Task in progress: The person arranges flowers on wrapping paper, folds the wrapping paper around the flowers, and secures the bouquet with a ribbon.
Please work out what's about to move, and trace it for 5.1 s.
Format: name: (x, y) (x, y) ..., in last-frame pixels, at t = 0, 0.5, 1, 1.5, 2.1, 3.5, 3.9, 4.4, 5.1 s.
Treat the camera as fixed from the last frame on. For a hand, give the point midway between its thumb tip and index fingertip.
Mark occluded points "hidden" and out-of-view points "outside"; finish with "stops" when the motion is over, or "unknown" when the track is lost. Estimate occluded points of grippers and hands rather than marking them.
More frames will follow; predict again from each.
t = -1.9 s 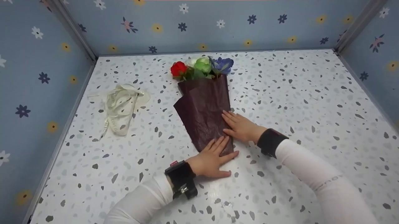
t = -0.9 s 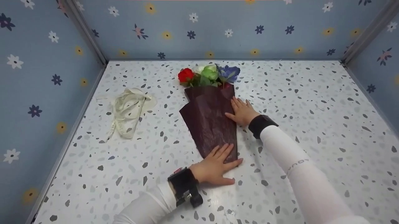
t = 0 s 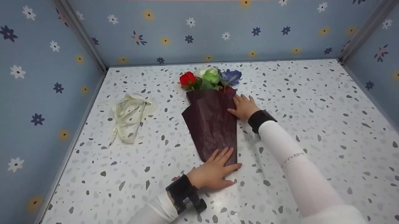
flower bouquet in maroon wrapping paper: (211, 113) (211, 113) (211, 113) (211, 113) (211, 113) (218, 108) (226, 106) (236, 102) (252, 98)
right hand: (226, 101) (220, 101) (197, 128) unknown

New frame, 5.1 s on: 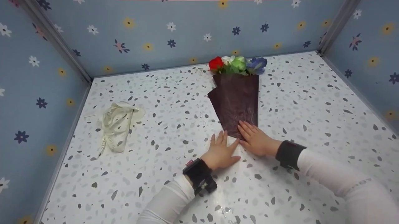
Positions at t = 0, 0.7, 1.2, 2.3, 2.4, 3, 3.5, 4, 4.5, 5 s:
flower bouquet in maroon wrapping paper: (237, 96) (253, 86) (254, 82) stops
cream ribbon: (118, 125) (118, 125) (118, 125) (118, 125) (118, 125) (118, 125) (119, 121) (119, 123) (120, 126) (135, 133)
left hand: (234, 146) (225, 154) unknown
right hand: (235, 130) (251, 118) (250, 113) (251, 103) (251, 104) (249, 107) (259, 96) (249, 94) (236, 103) (220, 116)

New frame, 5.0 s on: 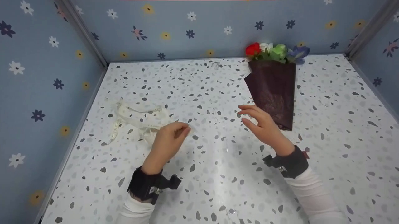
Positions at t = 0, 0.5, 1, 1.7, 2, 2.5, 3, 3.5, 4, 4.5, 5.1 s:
cream ribbon: (147, 124) (167, 131) (201, 146) (212, 136) (215, 135) (214, 131) (213, 135) (215, 136) (216, 138) (217, 138) (208, 139)
left hand: (186, 126) (215, 153) (199, 147) (170, 134) (164, 133) (137, 127) (121, 130) (133, 131) (135, 134) (132, 127) (177, 92)
right hand: (234, 115) (207, 149) (221, 148) (257, 126) (274, 126) (287, 127) (297, 132) (301, 134) (302, 134) (301, 129) (296, 100)

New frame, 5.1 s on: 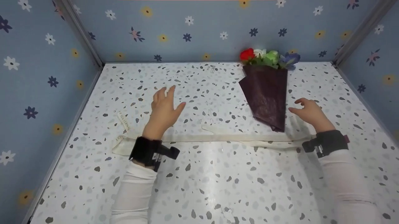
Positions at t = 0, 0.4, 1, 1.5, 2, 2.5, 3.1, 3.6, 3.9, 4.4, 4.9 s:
flower bouquet in maroon wrapping paper: (266, 86) (266, 86) (266, 86) (265, 85) (264, 84) (266, 84) (263, 84) (251, 73) (248, 65) (244, 61) (226, 71)
left hand: (175, 92) (206, 95) (232, 100) (247, 108) (248, 110) (253, 112) (257, 113) (245, 101) (238, 93) (231, 90) (224, 92)
right hand: (288, 103) (282, 102) (274, 106) (271, 106) (269, 107) (268, 107) (261, 105) (246, 100) (242, 98) (238, 96) (227, 105)

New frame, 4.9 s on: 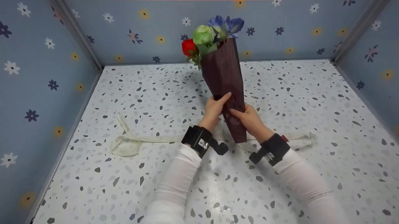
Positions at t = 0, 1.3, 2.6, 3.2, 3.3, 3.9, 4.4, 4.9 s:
flower bouquet in maroon wrapping paper: (223, 70) (214, 82) (208, 108) (208, 110) (208, 111) (208, 111) stops
left hand: (221, 91) (208, 98) (196, 117) (207, 136) (211, 141) (215, 146) (215, 149) (217, 149)
right hand: (225, 104) (215, 125) (208, 138) (209, 141) (210, 141) (210, 141) (220, 131) (209, 131)

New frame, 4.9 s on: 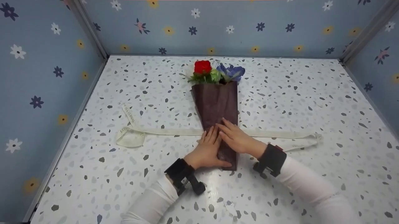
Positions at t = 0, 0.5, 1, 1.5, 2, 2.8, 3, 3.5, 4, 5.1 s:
cream ribbon: (196, 133) (196, 133) (196, 133) (197, 132) (197, 132) (201, 130) (206, 124) (224, 113) (230, 113) (243, 133)
left hand: (222, 144) (213, 144) (183, 125) (177, 131) (169, 130) (189, 119) (199, 115) (220, 111) (226, 113) (223, 111)
right hand: (215, 126) (215, 130) (214, 135) stops

